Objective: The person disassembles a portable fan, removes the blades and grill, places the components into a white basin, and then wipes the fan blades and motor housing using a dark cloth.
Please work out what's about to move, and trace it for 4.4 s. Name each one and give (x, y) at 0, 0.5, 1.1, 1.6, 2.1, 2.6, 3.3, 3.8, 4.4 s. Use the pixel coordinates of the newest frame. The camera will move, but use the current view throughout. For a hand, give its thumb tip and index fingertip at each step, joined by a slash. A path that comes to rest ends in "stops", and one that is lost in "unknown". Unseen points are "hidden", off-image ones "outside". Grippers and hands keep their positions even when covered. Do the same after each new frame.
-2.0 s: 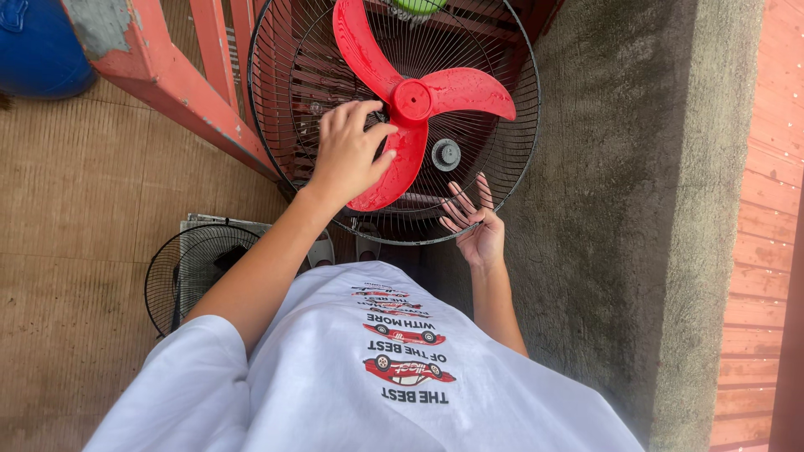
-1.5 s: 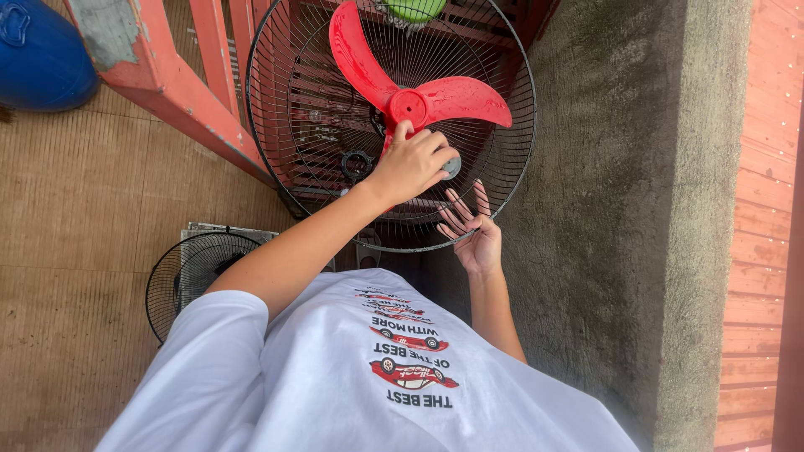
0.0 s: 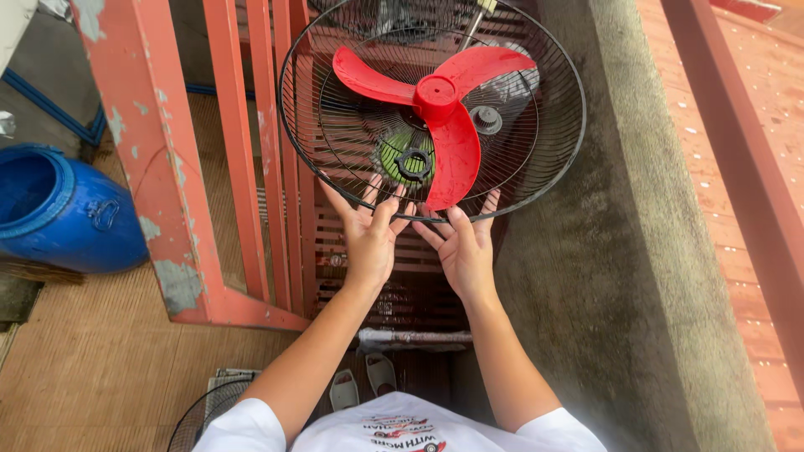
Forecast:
black wire fan grill with red blade and fasteners: (431, 107) outside outside outside outside outside outside outside (458, 273)
left hand: (392, 202)/(322, 170) (408, 11)/(346, 8) outside outside outside outside outside (375, 68)/(334, 43) (375, 372)/(344, 310)
right hand: (456, 211)/(496, 190) (478, 10)/(479, 11) outside outside outside outside outside (469, 100)/(509, 74) (571, 379)/(535, 326)

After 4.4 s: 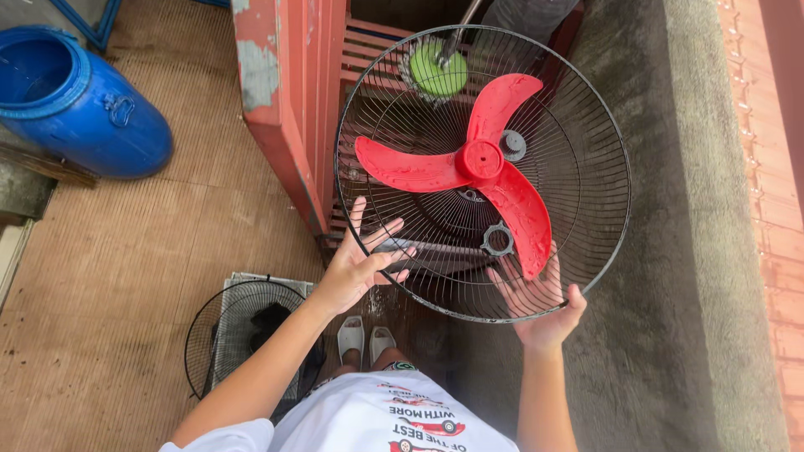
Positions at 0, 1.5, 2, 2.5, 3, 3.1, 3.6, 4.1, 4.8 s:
black wire fan grill with red blade and fasteners: (482, 173) (195, 344) (34, 344) outside outside outside outside outside outside
left hand: (386, 257)/(359, 197) outside/(81, 426) outside outside outside outside outside outside outside
right hand: (575, 287)/(546, 242) (303, 430)/(294, 367) (165, 414)/(165, 356) (73, 404)/(86, 342) (8, 340)/(44, 278) outside/(44, 261) (11, 182)/(60, 144) outside outside

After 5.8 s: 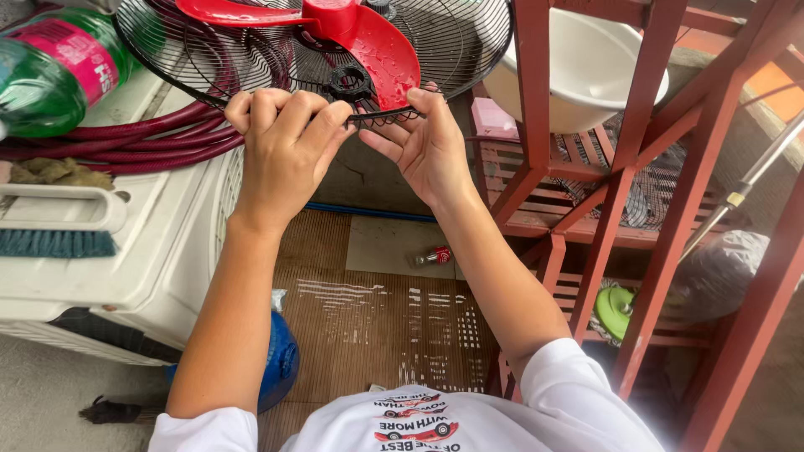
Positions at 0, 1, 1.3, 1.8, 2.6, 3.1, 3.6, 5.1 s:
black wire fan grill with red blade and fasteners: (320, 31) outside outside outside outside outside outside hidden
left hand: (345, 129)/(346, 115) (386, 2)/outside outside outside outside outside outside (411, 262)/(414, 253)
right hand: (418, 91)/(389, 85) (425, 44)/(425, 20) outside outside outside outside (554, 30)/outside (443, 336)/(445, 312)

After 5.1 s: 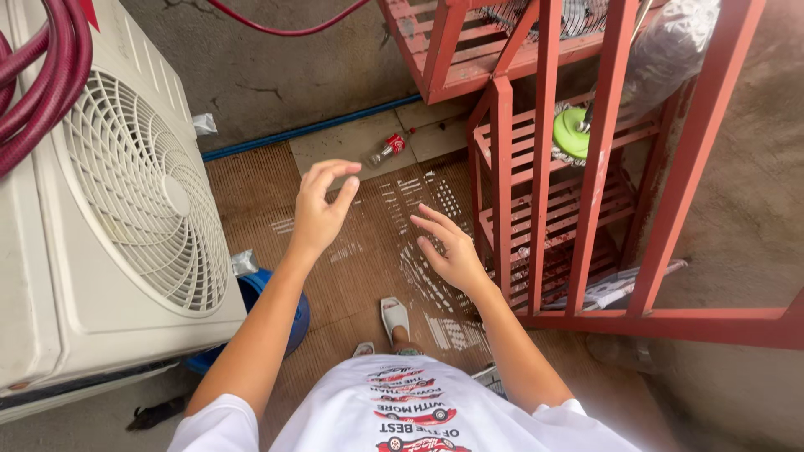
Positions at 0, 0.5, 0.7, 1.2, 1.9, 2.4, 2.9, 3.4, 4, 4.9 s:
white plastic basin: outside outside outside outside (288, 94) (339, 218) (355, 300) (392, 379) (396, 415) outside
left hand: (355, 183)/(355, 171) outside outside outside (266, 162)/(262, 169) (299, 229)/(295, 226) (321, 303)/(289, 264) (352, 369)/(332, 350) (385, 433)/(375, 422) outside
right hand: (421, 242)/(414, 218) (435, 186)/(427, 163) (440, 175)/(430, 151) (435, 167)/(423, 146) (387, 216)/(387, 162) (391, 266)/(393, 258) (425, 293)/(429, 289) (467, 345)/(470, 337) (461, 383)/(458, 348) outside

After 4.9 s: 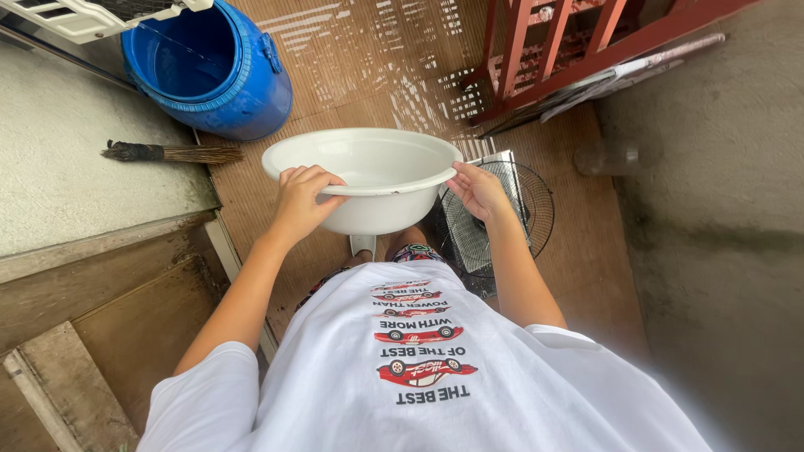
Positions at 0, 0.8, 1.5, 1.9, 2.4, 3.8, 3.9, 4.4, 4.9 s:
white plastic basin: (364, 176) (433, 240) (553, 306) (614, 361) (656, 398) outside outside (799, 110) (674, 9)
left hand: (345, 198)/(341, 190) (366, 265)/(368, 250) (492, 347)/(487, 305) (530, 383)/(531, 348) (590, 406)/(595, 384) (793, 322)/outside (788, 293)/outside (738, 156)/(767, 138) (640, 121)/(617, 110)
right hand: (459, 164)/(453, 166) (483, 246)/(485, 236) (569, 307)/(571, 299) (617, 358)/(618, 347) (636, 380)/(639, 369) outside outside (799, 144)/(789, 149) (695, 52)/(688, 55)

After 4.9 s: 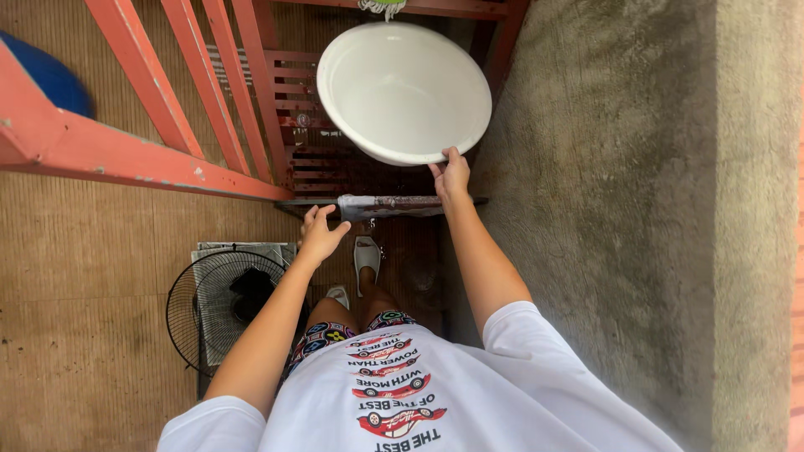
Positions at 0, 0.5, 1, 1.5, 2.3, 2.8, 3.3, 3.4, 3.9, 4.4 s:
white plastic basin: (403, 93) (402, 57) (402, 72) stops
brown and white cartoon bear towel: (389, 205) (389, 205) (389, 205) (405, 209) (412, 177) (378, 161) (398, 198) (386, 198) (479, 102) (425, 87)
small clear round cap: (301, 121) (301, 121) (304, 138) (361, 98) (403, 60) hidden hidden hidden hidden hidden
left hand: (347, 224)/(331, 204) (346, 188)/(337, 181) (316, 141)/(311, 121) (365, 99)/(360, 78) (422, 213)/(421, 167) (393, 184)/(392, 160) (373, 194)/(372, 181) (368, 190)/(353, 175) (368, 194)/(340, 164) (358, 203)/(341, 182)
right hand: (449, 148)/(446, 150) (429, 132)/(431, 135) (443, 184)/(464, 176) (463, 170)/(471, 173) (490, 167)/(486, 166) (512, 203)/(503, 185) (492, 212)/(425, 185) (478, 209)/(410, 189) (477, 110)/(478, 104) (417, 108)/(410, 108)

